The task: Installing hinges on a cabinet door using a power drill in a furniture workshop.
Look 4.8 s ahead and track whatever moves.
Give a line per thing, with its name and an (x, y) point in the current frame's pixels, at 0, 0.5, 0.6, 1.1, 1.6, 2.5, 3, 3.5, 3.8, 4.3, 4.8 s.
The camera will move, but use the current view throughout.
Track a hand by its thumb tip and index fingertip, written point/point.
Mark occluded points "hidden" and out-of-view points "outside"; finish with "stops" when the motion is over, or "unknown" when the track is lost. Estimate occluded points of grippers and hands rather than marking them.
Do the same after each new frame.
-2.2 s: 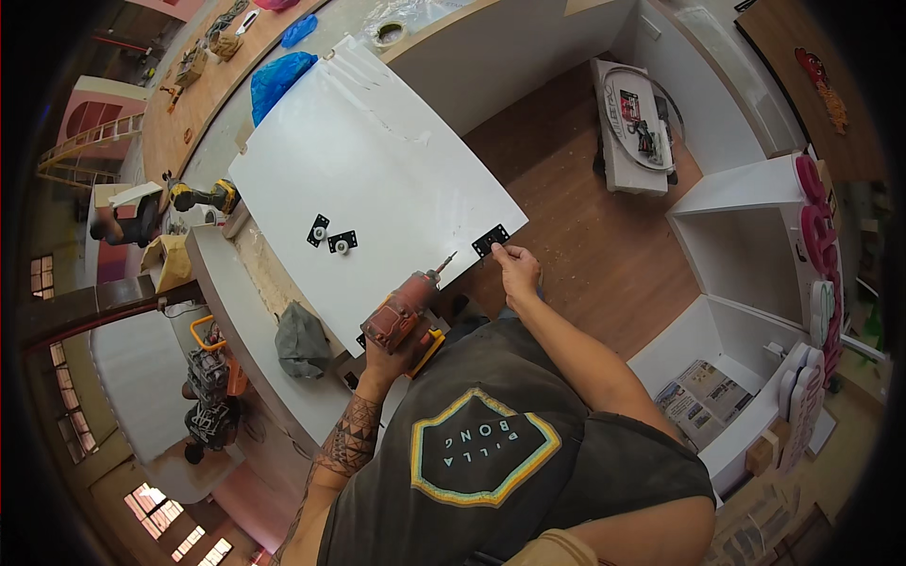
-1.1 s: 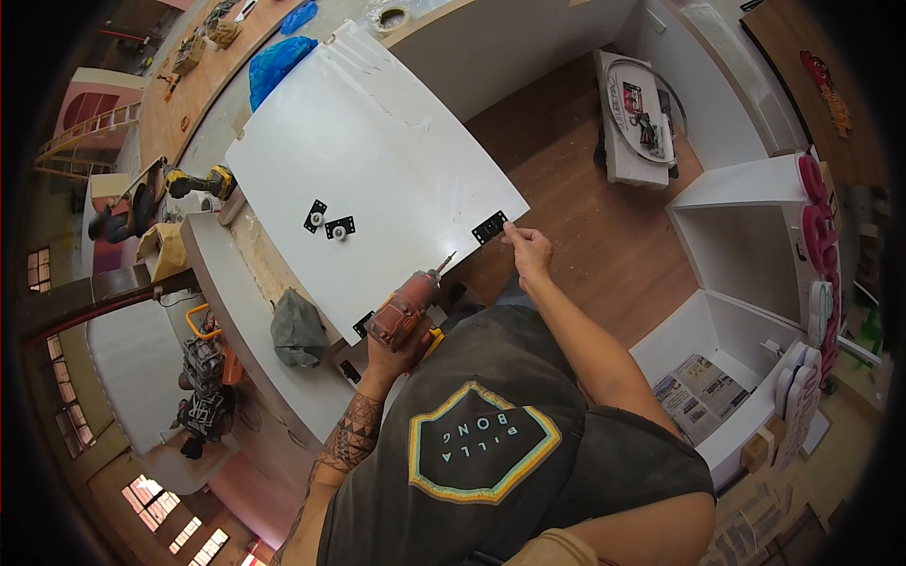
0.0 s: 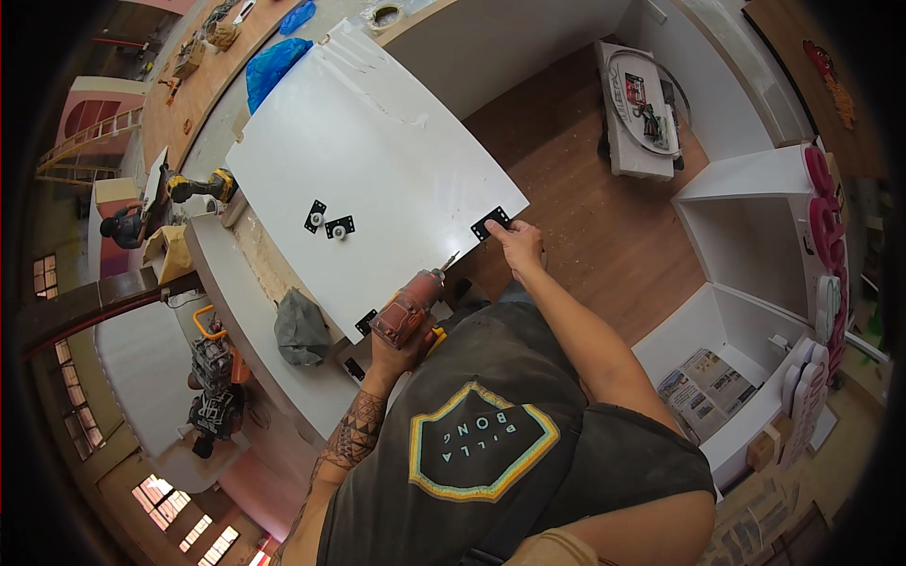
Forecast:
red cordless impact driver: (409, 311) (412, 305) (412, 304) (413, 303) (413, 302) (417, 300) (418, 298) (420, 295) (436, 278) (441, 269) (442, 266)
left hand: (436, 333)/(430, 315) (438, 335)/(436, 313) (438, 334)/(435, 311) (438, 333)/(435, 310) (438, 333)/(435, 310) (442, 331)/(439, 307) (442, 328)/(440, 304) (441, 324)/(441, 300) (455, 293)/(446, 271) (459, 288)/(450, 264) (461, 281)/(448, 265)

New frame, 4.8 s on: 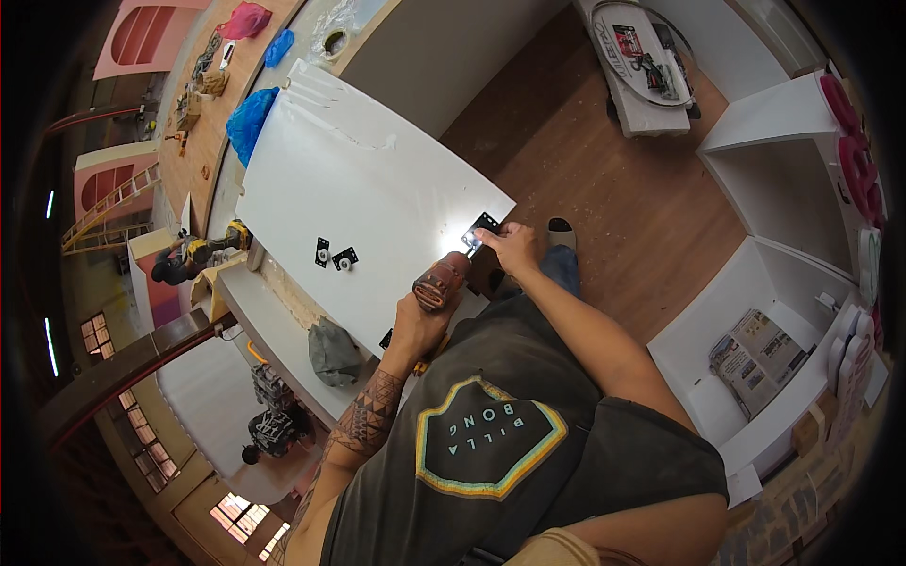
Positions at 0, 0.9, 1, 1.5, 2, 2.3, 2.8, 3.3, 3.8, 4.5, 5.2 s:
red cordless impact driver: (439, 283) (441, 282) (441, 282) (443, 278) (443, 275) (442, 275) (436, 278) (436, 290) (449, 292) (454, 281) (458, 263)
left hand: (458, 296)/(447, 280) (457, 299)/(448, 276) (458, 301)/(447, 277) (457, 295)/(449, 271) (453, 297)/(453, 272) (456, 295)/(452, 268) (458, 298)/(449, 286) (460, 305)/(449, 283) (468, 309)/(459, 287) (477, 299)/(466, 275) (477, 279)/(462, 248)
right hand: (475, 230)/(491, 237) (475, 232)/(490, 237) (475, 232)/(491, 238) (476, 232)/(490, 237) (474, 233)/(488, 236) (472, 233)/(487, 238) (474, 234)/(489, 238) (515, 245)/(511, 239) (505, 236)/(504, 240) (492, 235)/(483, 237) (489, 238)/(479, 237)

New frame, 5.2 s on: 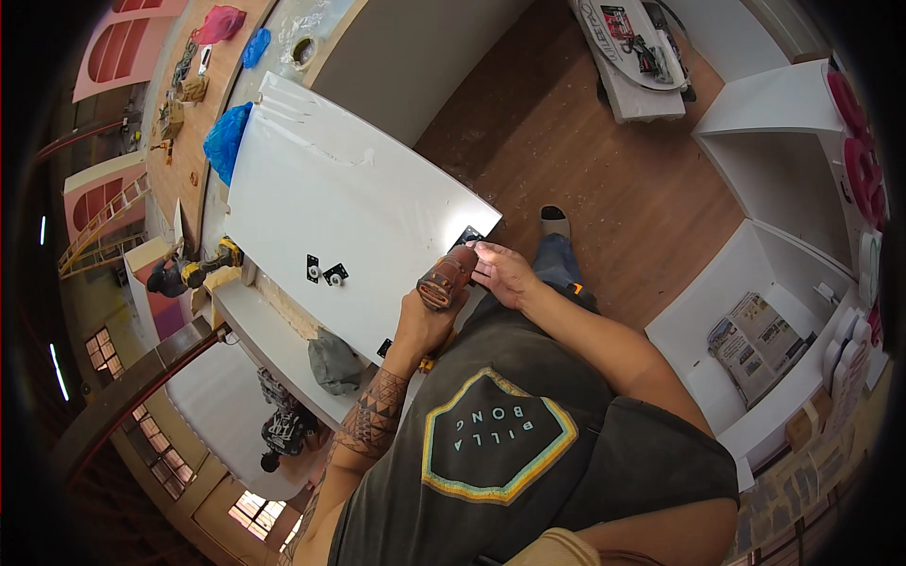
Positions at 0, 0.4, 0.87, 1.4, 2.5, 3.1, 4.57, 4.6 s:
red cordless impact driver: (446, 279) (446, 277) (448, 269) (449, 266) (409, 385) (433, 403) (447, 401) (447, 401)
left hand: (465, 295)/(449, 262) (468, 295)/(451, 262) (464, 289)/(455, 263) (468, 279)/(460, 256) (420, 388)/(419, 381) (439, 404)/(442, 401) (454, 408)/(450, 401) (454, 408)/(450, 401)
right hand: (477, 246)/(467, 245) (479, 245)/(469, 245) (501, 215)/(496, 212) (497, 218)/(495, 214) (366, 306)/(361, 301) (347, 331)/(345, 329) (351, 318)/(352, 315) (351, 320)/(351, 316)

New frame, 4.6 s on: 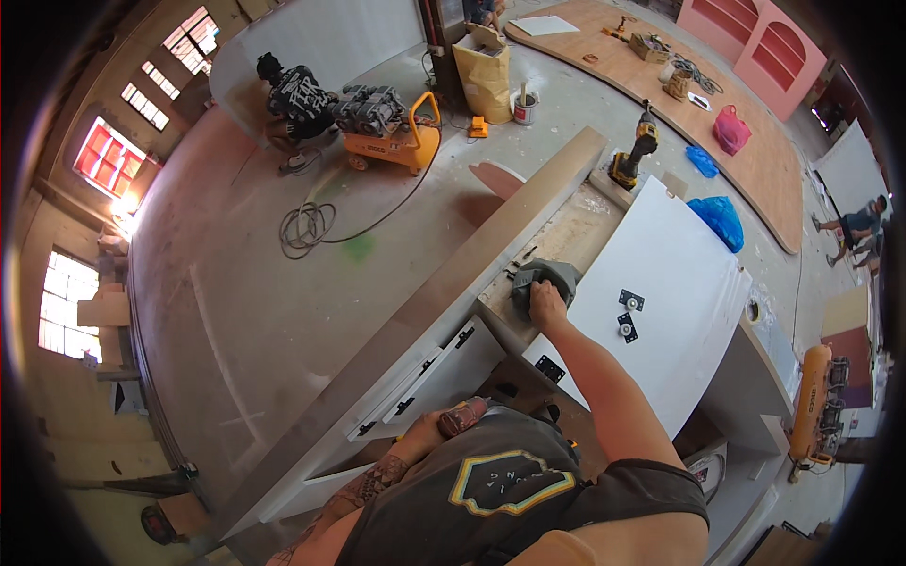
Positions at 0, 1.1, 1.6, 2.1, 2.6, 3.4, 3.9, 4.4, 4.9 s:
red cordless impact driver: (463, 417) (499, 369) (599, 412) (616, 422) (623, 423) (616, 423) (624, 424) stops
left hand: (462, 431)/(457, 418) (495, 395)/(504, 376) (585, 434)/(603, 417) (598, 443)/(613, 430) (609, 441)/(627, 429) (603, 438)/(611, 424) (614, 440)/(619, 426) (614, 439)/(621, 425) (625, 441)/(620, 427)
right hand: (536, 294)/(535, 291) (577, 381)/(574, 378) (630, 432)/(626, 427) (633, 442)/(629, 439) (620, 424)/(617, 421) (619, 429)/(618, 421) (620, 429)/(617, 423) (620, 429)/(616, 423) (617, 440)/(609, 441)

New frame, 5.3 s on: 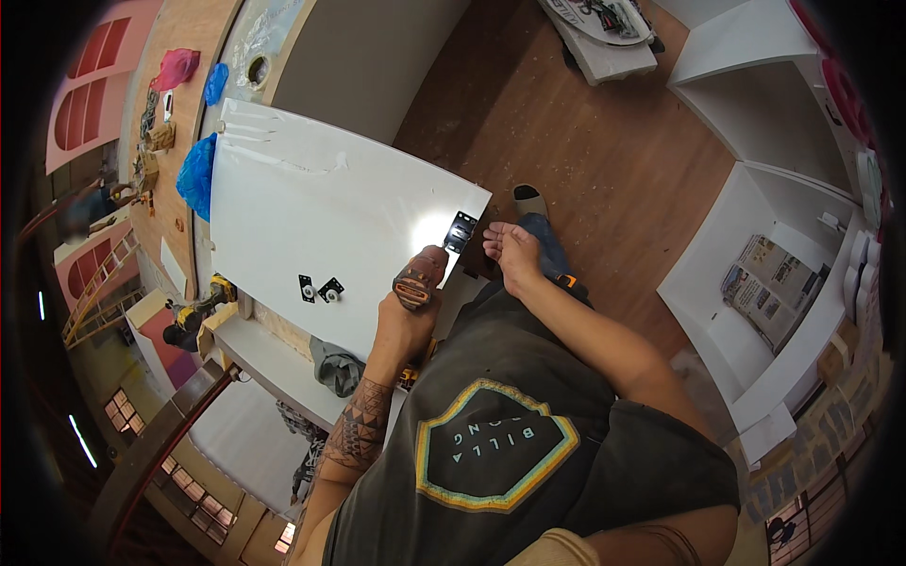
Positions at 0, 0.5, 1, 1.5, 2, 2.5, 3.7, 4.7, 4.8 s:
red cordless impact driver: (419, 279) (406, 300) (411, 321) (404, 347) (402, 349) (402, 318) (428, 250) (437, 237) (440, 231)
left hand: (438, 293)/(427, 278) (435, 310)/(424, 285) (450, 318)/(438, 293) (451, 338)/(439, 308) (450, 336)/(437, 310) (445, 309)/(431, 282) (448, 285)/(436, 253) (453, 264)/(448, 248) (457, 259)/(452, 238)
right hand: (501, 236)/(490, 226) (491, 256)/(487, 237) (498, 239)/(492, 230) (478, 245)/(472, 237) (466, 250)/(462, 249) (466, 229)/(461, 229) (460, 226)/(454, 228) (477, 205)/(482, 199) (479, 205)/(482, 199)

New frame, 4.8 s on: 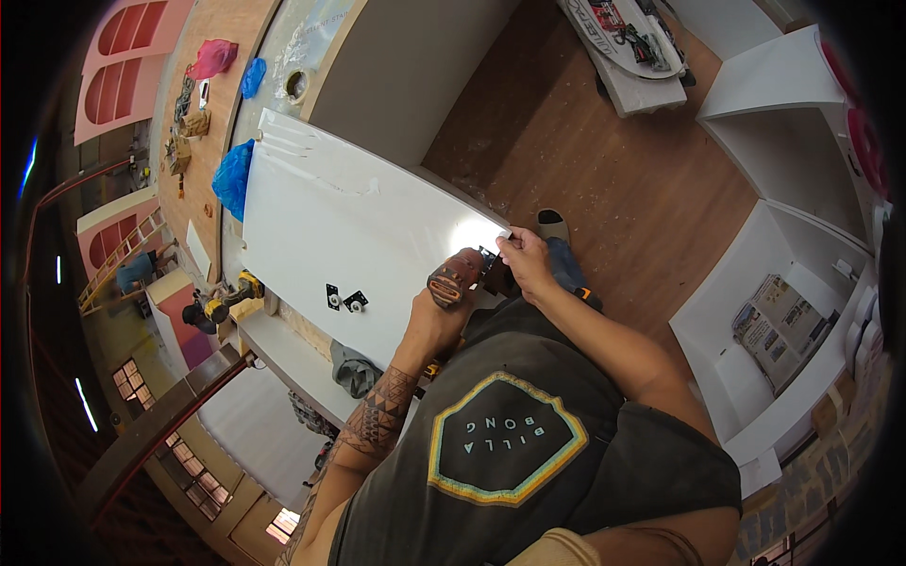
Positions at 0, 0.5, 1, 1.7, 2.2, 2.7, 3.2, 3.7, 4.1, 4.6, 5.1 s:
red cordless impact driver: (454, 280) (389, 333) (274, 378) (281, 379) (282, 376) (282, 376) (282, 376) (282, 376) hidden hidden hidden
white cabinet door: (361, 233) (347, 238) (360, 232) (359, 237) (357, 239) (341, 260) (300, 280) (271, 288) (253, 348) (268, 376) (267, 382)
pair of black plates with white knobs: (345, 300) (345, 300) (345, 300) (345, 300) (346, 294) (324, 350) (342, 361) hidden hidden hidden hidden
left hand: (472, 291)/(469, 270) (447, 320)/(434, 301) (291, 343)/(291, 341) (309, 343)/(308, 346) (361, 295)/(357, 287) (335, 343)/(329, 341) (349, 354)/(347, 347) (297, 353)/(300, 326) (285, 391)/(289, 368) (270, 438)/(271, 415) (245, 453)/(244, 421)
right hand: (497, 238)/(502, 230) (497, 237)/(501, 226) (517, 215)/(512, 218) (510, 206)/(523, 204) (506, 206)/(502, 203) (468, 212)/(477, 197) (385, 243)/(395, 221) (296, 417)/(284, 400) (327, 478)/(259, 452) (322, 439)/(282, 474) (304, 438)/(288, 472)

